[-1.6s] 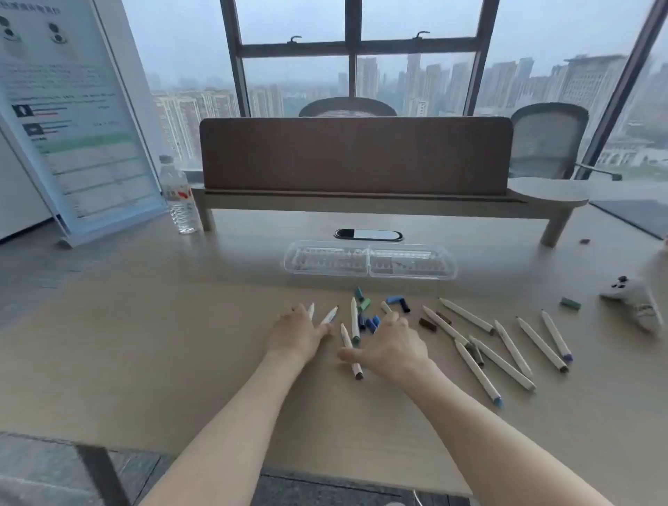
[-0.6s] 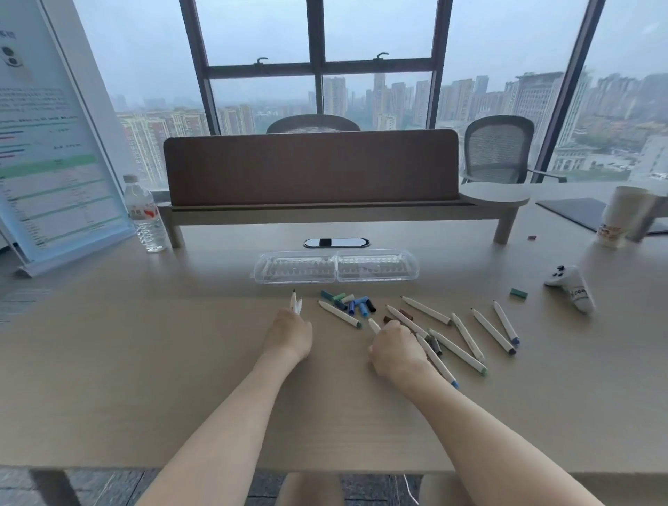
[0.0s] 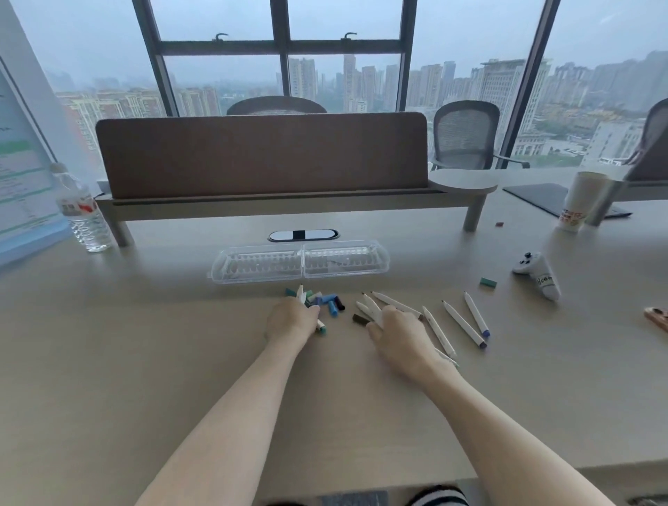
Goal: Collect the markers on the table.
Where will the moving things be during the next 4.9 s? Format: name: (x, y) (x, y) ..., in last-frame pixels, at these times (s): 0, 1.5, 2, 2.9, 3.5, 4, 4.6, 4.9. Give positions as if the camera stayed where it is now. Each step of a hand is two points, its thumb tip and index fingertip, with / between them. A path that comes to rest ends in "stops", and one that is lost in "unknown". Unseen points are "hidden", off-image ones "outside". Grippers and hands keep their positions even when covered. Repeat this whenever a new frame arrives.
bunch of white markers: (303, 305) (369, 305) (368, 304) (392, 289) (375, 286) (373, 294) (373, 295) (363, 304)
bunch of white markers: (375, 315) (444, 321) (448, 317) (453, 315) (456, 301) (460, 305) (459, 297) (461, 303)
left hand: (314, 305)/(302, 316) (380, 313)/(361, 319) (373, 312)/(365, 329) (389, 304)/(383, 302) (384, 296)/(386, 304) (382, 302)/(386, 311) (380, 307)/(386, 310) (378, 316)/(384, 322)
right hand: (375, 322)/(386, 330) (429, 342)/(448, 346) (434, 322)/(457, 346) (437, 328)/(454, 342) (459, 322)/(462, 314) (456, 312)/(468, 313) (480, 304)/(477, 299) (467, 319)/(465, 318)

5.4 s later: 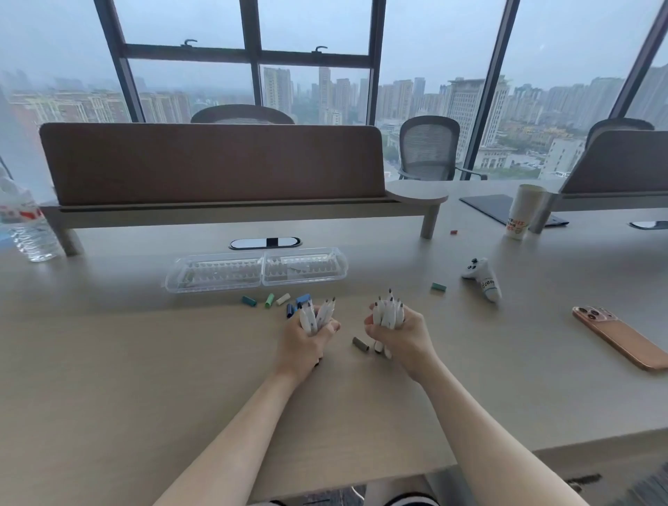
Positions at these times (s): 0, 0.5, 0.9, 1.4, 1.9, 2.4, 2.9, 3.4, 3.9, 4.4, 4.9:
bunch of white markers: (314, 321) (302, 321) (258, 365) (240, 362) (239, 380) (246, 375) (245, 376) (248, 374) (246, 372) stops
bunch of white markers: (387, 319) (398, 310) (332, 355) (300, 365) (295, 369) (292, 373) (288, 374) (291, 372) (295, 368) (298, 362) (299, 363)
left hand: (335, 323)/(331, 322) (314, 313)/(322, 321) (276, 349)/(267, 364) (249, 353)/(192, 351) (238, 434)/(241, 368) (258, 409)/(262, 360) (262, 411)/(261, 369) (262, 410)/(265, 369) (277, 413)/(270, 373) (283, 398)/(279, 356) (292, 401)/(296, 366)
right hand: (369, 331)/(372, 322) (378, 313)/(382, 310) (312, 365)/(319, 360) (275, 376)/(289, 368) (270, 369)/(285, 366) (285, 367)/(308, 347) (277, 396)/(283, 368) (277, 409)/(289, 359) (288, 403)/(293, 355) (303, 398)/(304, 350) (321, 397)/(324, 351)

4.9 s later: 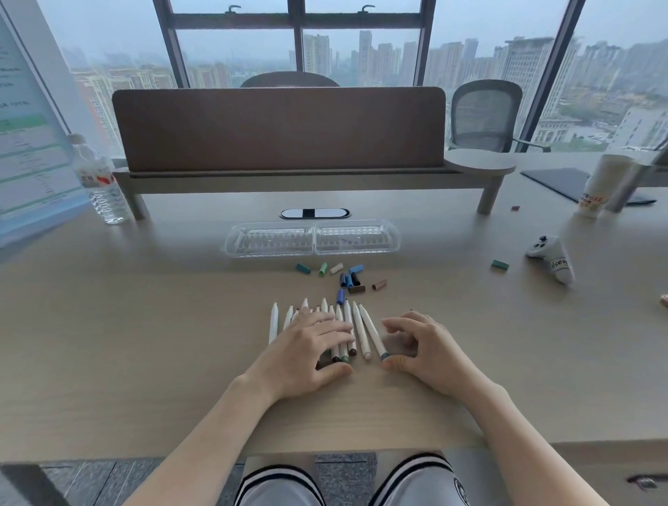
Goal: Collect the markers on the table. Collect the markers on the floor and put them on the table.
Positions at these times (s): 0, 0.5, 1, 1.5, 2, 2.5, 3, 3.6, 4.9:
gray marker cap: (409, 309) (402, 303) (386, 292) (386, 292) hidden hidden hidden hidden hidden
pile of blue, green and brown marker caps: (348, 280) (350, 278) (352, 278) (351, 277) (336, 272) (342, 285) (342, 285) hidden hidden
left hand: (352, 365)/(355, 332) (345, 286)/(343, 283) (349, 272)/(339, 272) (347, 260)/(340, 263) (292, 256)/(291, 253) (223, 276)/(227, 279) outside unknown
right hand: (379, 364)/(382, 320) (402, 306)/(393, 302) (429, 280)/(428, 266) (425, 272)/(440, 259) (353, 264)/(350, 253) (288, 275)/(293, 285) outside outside outside

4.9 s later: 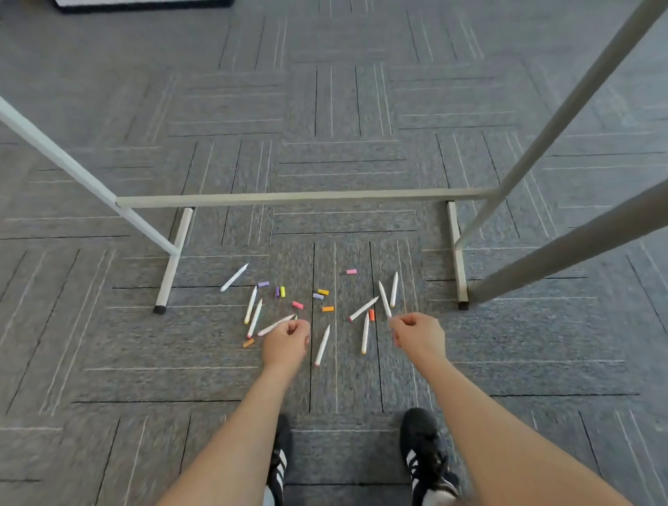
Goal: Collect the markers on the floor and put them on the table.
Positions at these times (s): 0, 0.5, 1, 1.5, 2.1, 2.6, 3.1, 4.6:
bunch of white markers: (323, 345) (323, 345) (322, 326) (281, 311) (294, 314) (278, 328) (278, 340) (287, 303)
bunch of white markers: (365, 333) (365, 333) (362, 332) (366, 308) (360, 307) (356, 312) (365, 313) (350, 277)
left hand: (304, 328)/(310, 338) (332, 320)/(325, 323) (324, 332)/(319, 342) (288, 317)/(276, 316) (298, 317)/(289, 324) (276, 323)/(276, 332) (285, 343)/(275, 355) (301, 300)/(300, 310)
right hand: (393, 321)/(391, 330) (366, 321)/(370, 326) (363, 327)/(366, 339) (362, 307)/(364, 312) (357, 310)/(359, 318) (356, 319)/(357, 324) (362, 320)/(363, 324) (347, 283)/(352, 280)

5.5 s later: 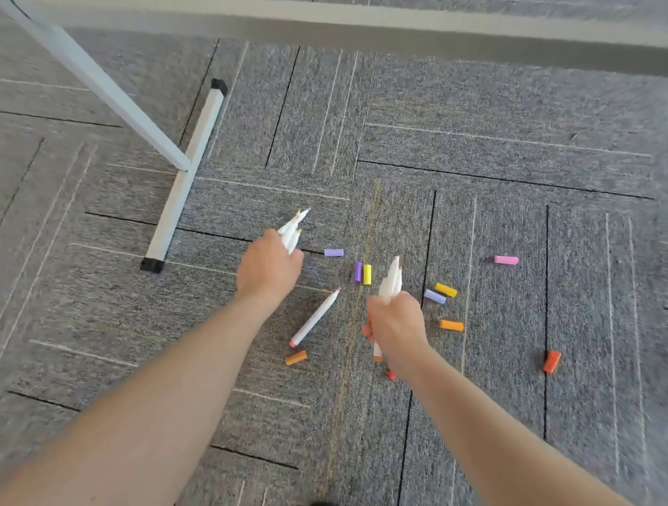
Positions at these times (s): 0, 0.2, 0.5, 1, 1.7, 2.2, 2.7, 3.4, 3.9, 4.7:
bunch of white markers: (289, 236) (284, 226) (278, 247) (340, 250) hidden hidden hidden hidden hidden hidden
bunch of white markers: (388, 297) (357, 293) (331, 295) (516, 269) hidden hidden hidden hidden hidden hidden
left hand: (294, 245)/(278, 248) (295, 233)/(266, 217) (282, 249)/(268, 264) (356, 241)/(365, 276) unknown
right hand: (374, 303)/(376, 306) (324, 294)/(340, 316) (313, 301)/(325, 311) (484, 275)/(479, 305) unknown

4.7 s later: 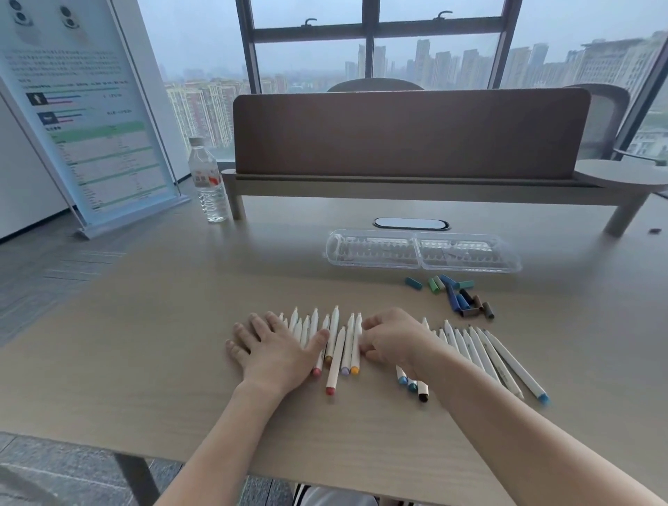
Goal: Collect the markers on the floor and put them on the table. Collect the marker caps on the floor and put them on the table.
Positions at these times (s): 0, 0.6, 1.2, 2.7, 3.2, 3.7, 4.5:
bunch of white markers: (300, 334) (302, 341) (307, 356) hidden hidden hidden hidden
left hand: (324, 329)/(264, 312) (312, 316)/(273, 318) (78, 428)/(99, 415) outside outside outside outside
right hand: (365, 346)/(360, 341) (374, 330)/(364, 327) (204, 382)/(194, 387) outside outside outside outside

